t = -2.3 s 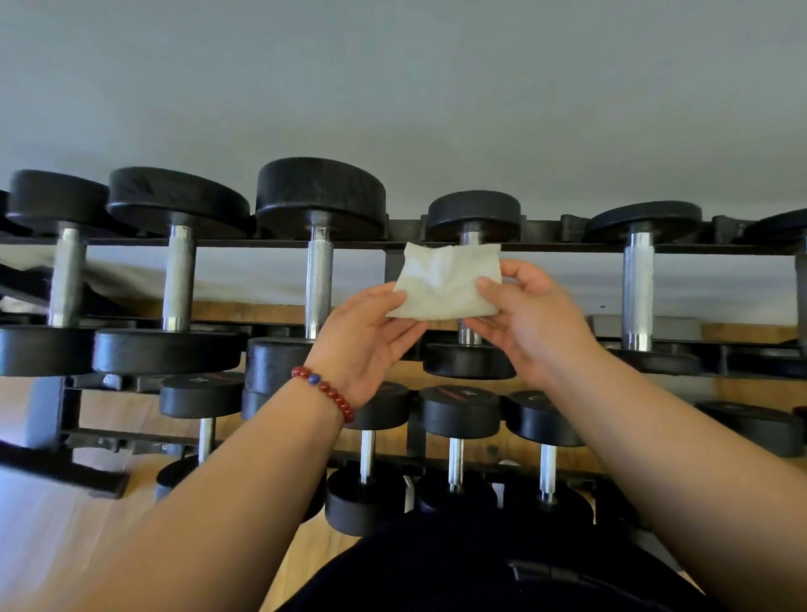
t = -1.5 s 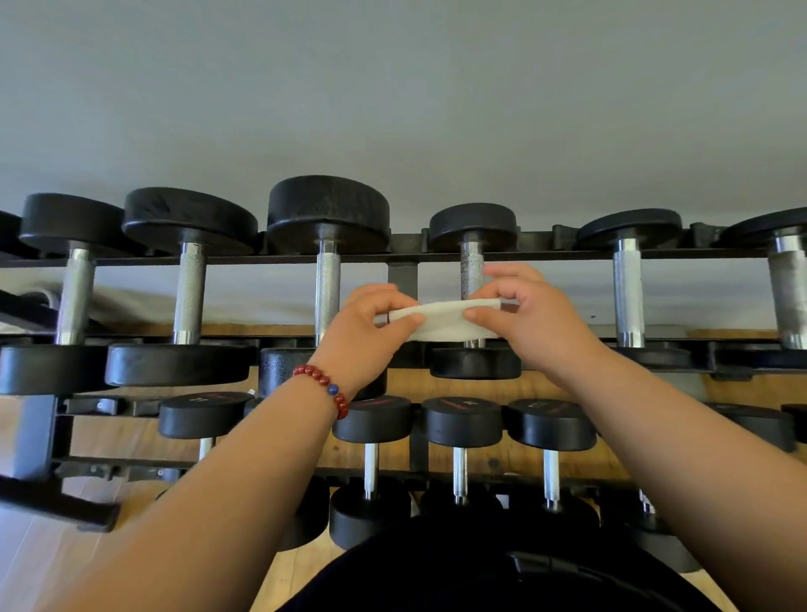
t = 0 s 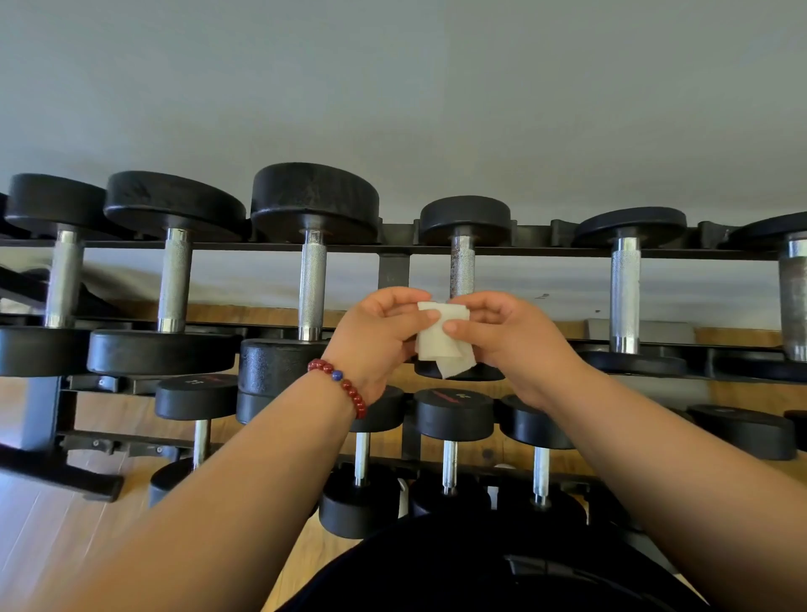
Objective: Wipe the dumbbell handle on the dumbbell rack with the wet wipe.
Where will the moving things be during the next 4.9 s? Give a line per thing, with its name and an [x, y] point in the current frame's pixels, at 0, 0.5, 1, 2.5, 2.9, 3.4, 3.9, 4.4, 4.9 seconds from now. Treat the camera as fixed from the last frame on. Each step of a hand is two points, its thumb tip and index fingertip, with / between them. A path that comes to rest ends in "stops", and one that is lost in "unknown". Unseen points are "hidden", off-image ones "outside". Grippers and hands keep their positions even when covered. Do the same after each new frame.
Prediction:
white wet wipe: [444, 336] [475, 280] [448, 306] [482, 300] [483, 296] [478, 285] [482, 283] [478, 285] [477, 274]
left hand: [431, 311]/[428, 297] [433, 317]/[441, 302] [424, 321]/[431, 305] [438, 312]/[447, 302] stops
right hand: [442, 323]/[445, 302] [490, 294]/[472, 269] [485, 324]/[449, 312] [475, 290]/[460, 286] [479, 289]/[466, 284] [474, 275]/[461, 269] [476, 279]/[465, 268] [478, 263]/[464, 263] [477, 262]/[464, 261]

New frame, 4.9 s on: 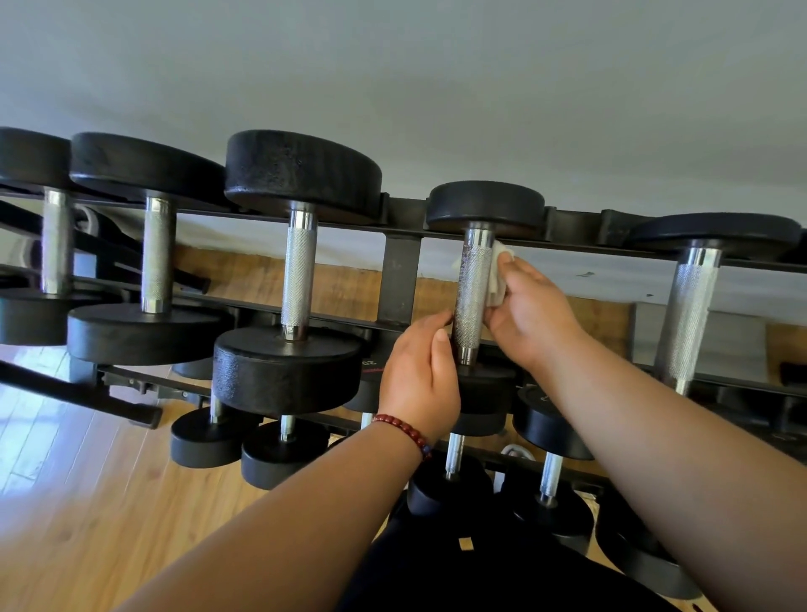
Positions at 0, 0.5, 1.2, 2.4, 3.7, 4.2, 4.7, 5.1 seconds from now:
white wet wipe: [497, 274] [501, 306] [497, 326] [492, 335] [441, 309] [447, 322] [454, 255] [454, 264]
left hand: [441, 330]/[454, 307] [440, 330]/[453, 308] [438, 330]/[450, 310] [440, 330]/[448, 305] [443, 308]/[455, 298] [450, 314]/[464, 316] [456, 260]/[476, 255] [459, 277]/[485, 267]
right hand: [498, 261]/[484, 255] [501, 286]/[486, 280] [496, 305]/[478, 302] [487, 310]/[471, 312] [481, 315]/[487, 292] [480, 328]/[480, 307] [476, 328]/[479, 303] [473, 325]/[475, 305]

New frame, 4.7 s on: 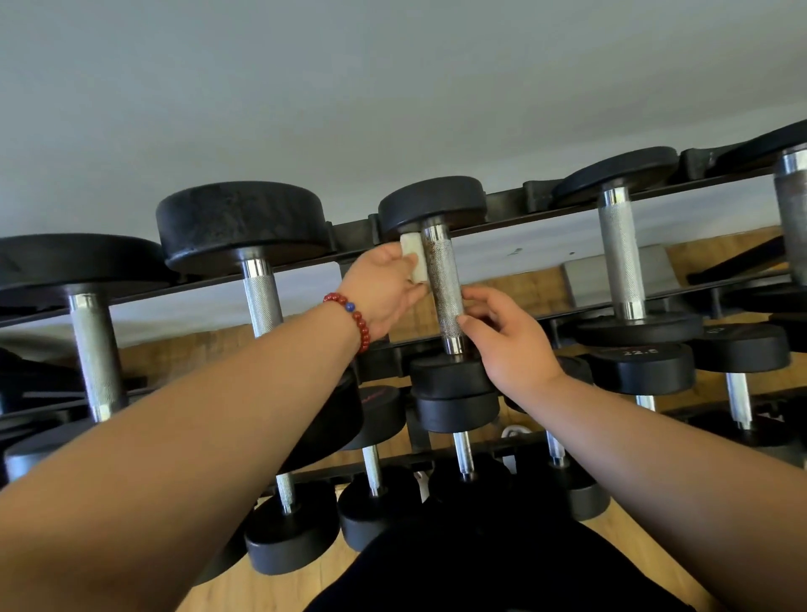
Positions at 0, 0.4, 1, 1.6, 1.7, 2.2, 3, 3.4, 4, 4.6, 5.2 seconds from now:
white wet wipe: [414, 256] [416, 264] [426, 301] [428, 314] [426, 320] [422, 325] [538, 333] [613, 318] [596, 264] [601, 238] [598, 241]
left hand: [417, 261]/[433, 250] [425, 274]/[445, 258] [424, 313]/[448, 301] [422, 324]/[444, 311] [426, 329]/[442, 315] [426, 330]/[426, 294] [523, 355]/[533, 293] [599, 337]/[601, 277] [596, 275]/[589, 238] [600, 228]/[608, 223] [602, 229]/[620, 230]
right hand: [457, 315]/[451, 292] [453, 313]/[451, 293] [456, 313]/[450, 293] [456, 316]/[452, 292] [456, 317]/[452, 292] [465, 327]/[460, 307] [595, 344]/[588, 303] [643, 321]/[634, 281] [638, 297]/[650, 239] [636, 291]/[643, 233] [629, 292]/[640, 234]

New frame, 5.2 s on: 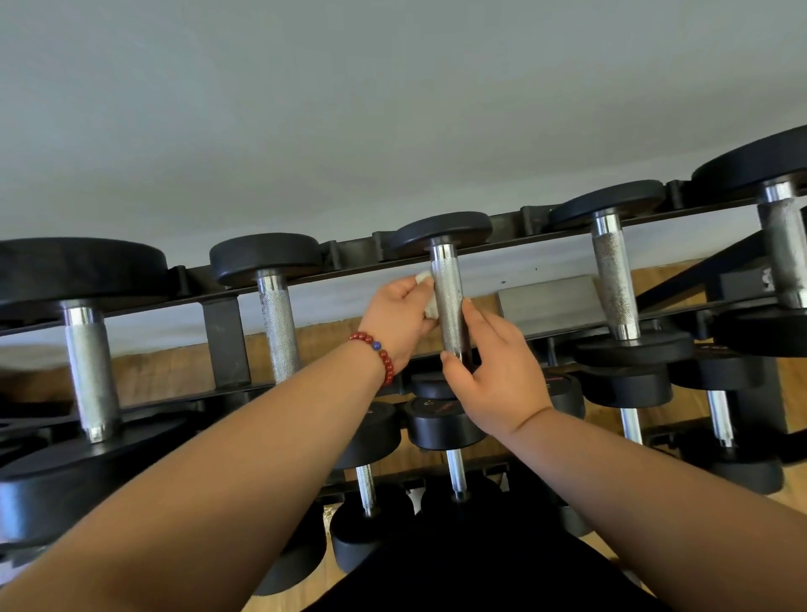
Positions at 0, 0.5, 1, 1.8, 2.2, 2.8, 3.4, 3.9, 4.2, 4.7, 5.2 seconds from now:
white wet wipe: [427, 294] [426, 297] [429, 311] [433, 340] [461, 303] [437, 303] [446, 325] [447, 327] [444, 325] [443, 311] [444, 326]
left hand: [430, 283]/[447, 284] [423, 280]/[442, 282] [427, 299]/[445, 302] [415, 317]/[429, 309] [410, 332]/[429, 321] [413, 338]/[429, 323] [417, 346]/[431, 325] [414, 350]/[420, 329] [413, 351]/[419, 329] [418, 349]/[422, 327] [437, 349]/[428, 325]
right hand: [442, 348]/[458, 290] [440, 347]/[460, 291] [444, 349]/[462, 292] [445, 330]/[445, 288] [472, 317]/[463, 295] [489, 325]/[441, 315] [499, 345]/[451, 341] [487, 336]/[450, 339] [488, 332]/[447, 336] [489, 318]/[447, 319] [494, 341]/[447, 338]

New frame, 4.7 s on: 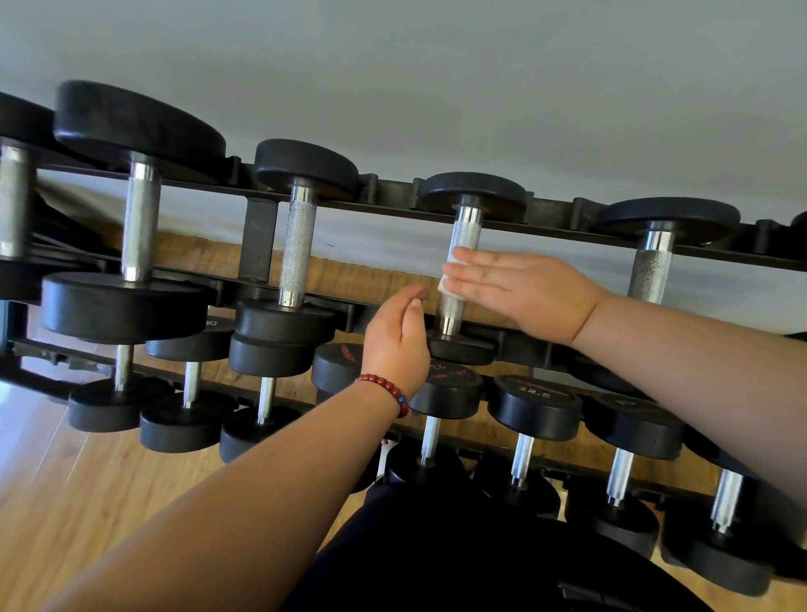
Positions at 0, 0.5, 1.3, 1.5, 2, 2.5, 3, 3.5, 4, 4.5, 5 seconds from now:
white wet wipe: [449, 274] [446, 289] [448, 248] [454, 231] [454, 271] [483, 248] [484, 251] [487, 242] [482, 268] [485, 248] [478, 297]
left hand: [411, 300]/[424, 283] [425, 305]/[431, 284] [426, 306]/[434, 284] [425, 308]/[434, 284] [430, 306]/[432, 280] [451, 299]/[450, 250] [444, 303]/[448, 253] stops
right hand: [492, 297]/[448, 282] [490, 321]/[442, 300] [472, 282]/[450, 249] [483, 255]/[459, 227] [478, 299]/[457, 256] [484, 249]/[486, 223] [478, 242]/[481, 223] [481, 238]/[481, 223] [478, 256]/[478, 243] [481, 239]/[481, 227] [477, 282]/[475, 266]

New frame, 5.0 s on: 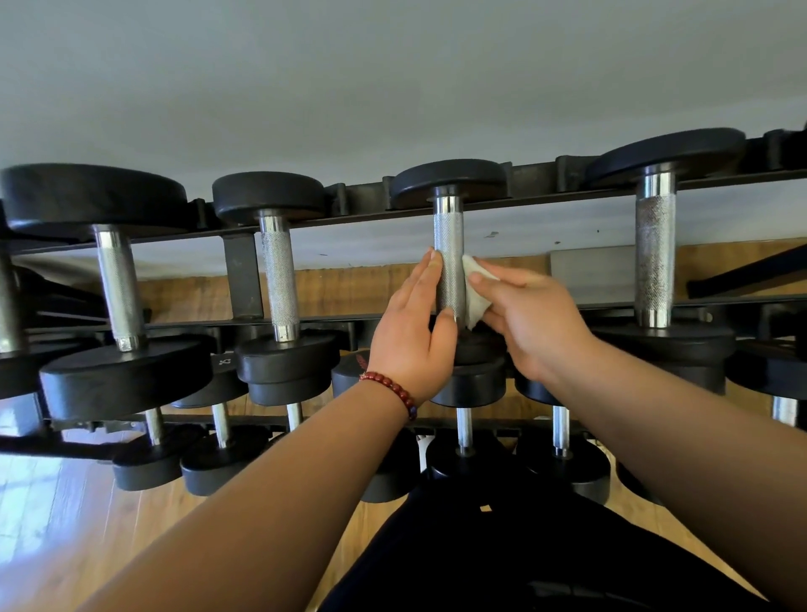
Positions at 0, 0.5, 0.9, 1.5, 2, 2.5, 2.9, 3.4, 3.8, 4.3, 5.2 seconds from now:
white wet wipe: [475, 289] [476, 277] [476, 266] [477, 298] [446, 293] [414, 261] [421, 241] [424, 254] [423, 249] [426, 262] [425, 295]
left hand: [447, 307]/[437, 248] [449, 306]/[441, 247] [449, 304]/[442, 245] [446, 302]/[441, 245] [438, 289]/[443, 258] [413, 254]/[411, 244] [422, 239]/[433, 227] [427, 252]/[437, 240] [425, 245]/[435, 237] [428, 258]/[437, 250] [425, 288]/[435, 291]
right hand: [470, 274]/[464, 257] [471, 258]/[464, 244] [470, 249]/[464, 235] [471, 280]/[458, 277] [452, 273]/[438, 263] [425, 311]/[459, 247] [429, 313]/[456, 250] [425, 313]/[454, 250] [430, 313]/[457, 252] stops

